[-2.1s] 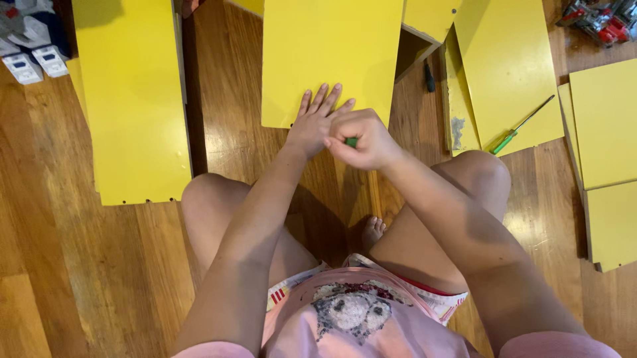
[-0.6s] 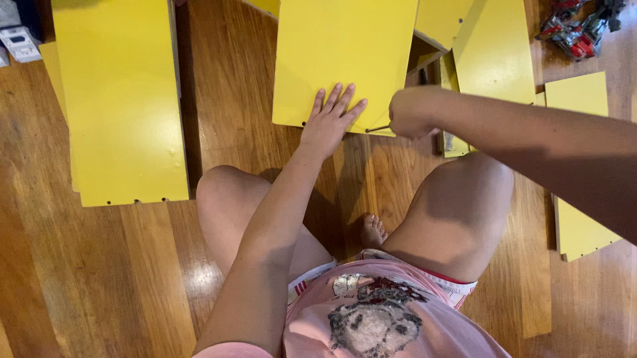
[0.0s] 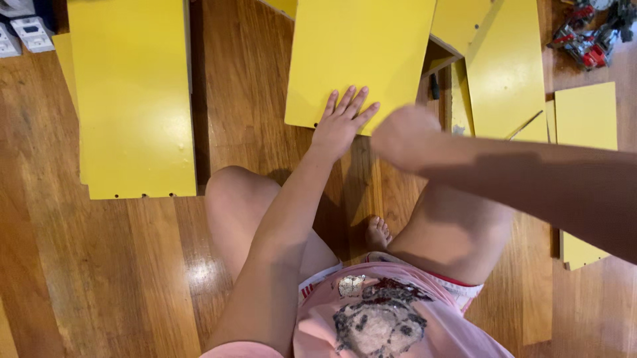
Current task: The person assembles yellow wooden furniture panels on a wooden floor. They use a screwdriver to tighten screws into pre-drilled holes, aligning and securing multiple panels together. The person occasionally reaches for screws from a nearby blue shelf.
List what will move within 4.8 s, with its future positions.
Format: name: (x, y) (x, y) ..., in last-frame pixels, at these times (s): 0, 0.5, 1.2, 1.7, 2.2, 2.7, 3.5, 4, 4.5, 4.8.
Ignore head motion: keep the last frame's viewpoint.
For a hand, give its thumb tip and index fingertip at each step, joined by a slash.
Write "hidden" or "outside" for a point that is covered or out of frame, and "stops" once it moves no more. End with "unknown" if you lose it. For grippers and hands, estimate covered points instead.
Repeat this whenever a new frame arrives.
green and black screwdriver: (395, 135) (390, 138) (390, 142) (399, 141) (410, 140) (397, 140) (388, 133) (383, 129) hidden hidden
left hand: (344, 124)/(377, 106) (344, 125)/(379, 106) (344, 127)/(379, 107) (408, 147)/(405, 136) (383, 145)/(382, 143) (379, 152)/(377, 141) (383, 152)/(388, 133) (381, 145)/(384, 128) (382, 145)/(390, 125) (382, 142)/(393, 123)
right hand: (403, 155)/(409, 151) (418, 161)/(420, 159) (408, 154)/(415, 155) (383, 142)/(383, 130) (386, 117)/(396, 143) (376, 136)/(393, 152) (378, 141)/(393, 128) (379, 145)/(405, 127) (389, 144)/(406, 121) (389, 138)/(404, 117)

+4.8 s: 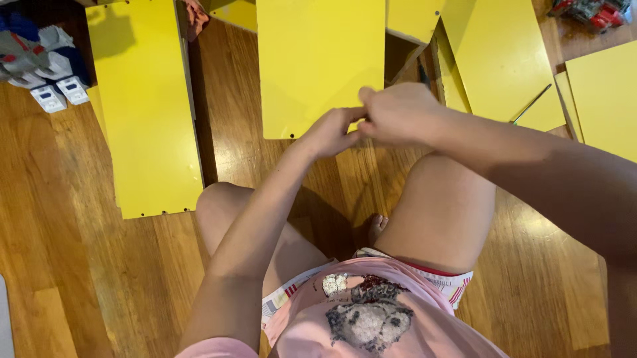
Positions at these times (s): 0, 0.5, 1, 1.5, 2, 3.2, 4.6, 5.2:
green and black screwdriver: hidden hidden (357, 132) (359, 126) hidden (375, 215) (372, 170) (368, 135)
left hand: (363, 134)/(372, 114) (371, 125)/(371, 121) (368, 143)/(369, 126) (368, 137)/(362, 121) (367, 146)/(363, 132) (315, 195)/(291, 160) (288, 156)/(271, 120) (292, 144)/(286, 140)
right hand: (363, 128)/(376, 106) (366, 137)/(358, 116) (362, 144)/(362, 122) (360, 137)/(368, 119) (357, 134)/(368, 118) (380, 213)/(377, 210) (376, 172)/(384, 175) (378, 140)/(383, 140)

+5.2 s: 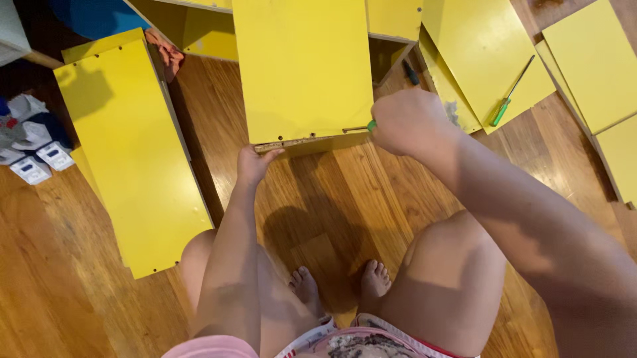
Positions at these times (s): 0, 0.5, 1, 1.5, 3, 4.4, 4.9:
green and black screwdriver: (370, 126) (371, 123) (376, 128) (361, 133) hidden (380, 105) (380, 118)
left hand: (282, 150)/(276, 147) (281, 141)/(273, 132) (273, 144)/(256, 127) (341, 144)/(341, 98) (361, 137)/(364, 111) (359, 131)/(362, 132) (356, 135)/(354, 136)
right hand: (384, 131)/(390, 129) (394, 124)/(399, 122) (390, 126)/(399, 122) (387, 136)/(388, 131) (340, 138)/(348, 132) (368, 93)/(365, 93) (359, 97)/(359, 111)

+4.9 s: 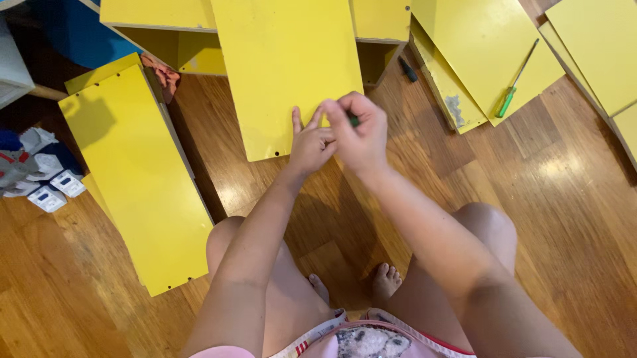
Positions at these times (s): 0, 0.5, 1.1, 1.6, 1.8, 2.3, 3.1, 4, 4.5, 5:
green and black screwdriver: (353, 120) (353, 123) (348, 125) (343, 126) (341, 127) (342, 116) (338, 131) hidden hidden (334, 125)
right hand: (330, 102)/(333, 115) (331, 105)/(335, 113) (318, 116)/(322, 127) (324, 116)/(326, 125) (333, 116)/(332, 110) (331, 104)/(335, 105) (349, 140)/(340, 125) (351, 136)/(347, 124) (343, 137)/(325, 114) (343, 131)/(340, 104)

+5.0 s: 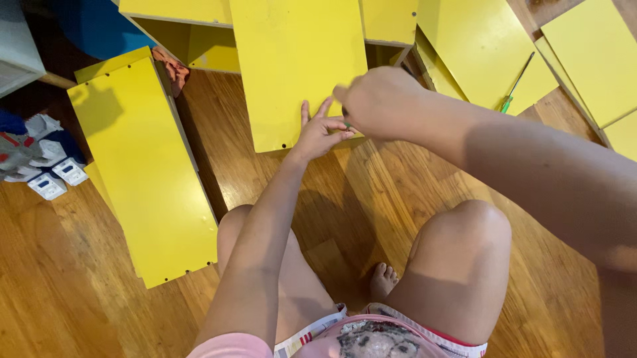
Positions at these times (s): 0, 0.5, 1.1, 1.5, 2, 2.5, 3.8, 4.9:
green and black screwdriver: (346, 121) (345, 121) (347, 122) (348, 123) (350, 122) (351, 120) (360, 120) (345, 105)
right hand: (355, 127)/(353, 102) (350, 130)/(351, 109) (357, 128)/(344, 116) (342, 116)/(362, 101) (346, 112)/(367, 101) (354, 120)/(370, 105) (354, 110)/(387, 103) (350, 121)/(359, 104)

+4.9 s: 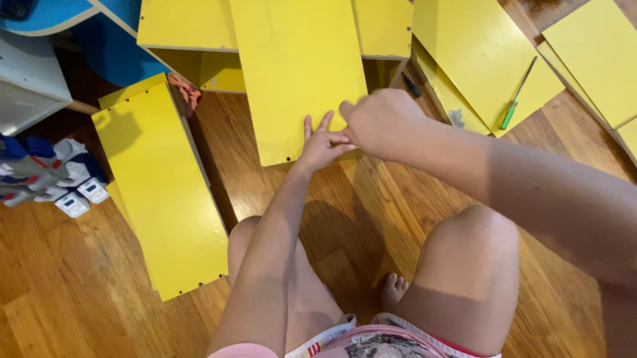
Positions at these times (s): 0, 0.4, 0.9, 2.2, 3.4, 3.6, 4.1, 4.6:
green and black screwdriver: (345, 118) (340, 114) hidden (349, 119) (347, 117) (352, 136) (349, 123) (353, 125)
right hand: (349, 133)/(357, 118) (341, 133)/(358, 110) (349, 133)/(361, 113) (345, 135)/(349, 113) (350, 133)/(354, 108) (356, 126)/(358, 110) (355, 142)/(332, 121) (358, 126)/(349, 114)

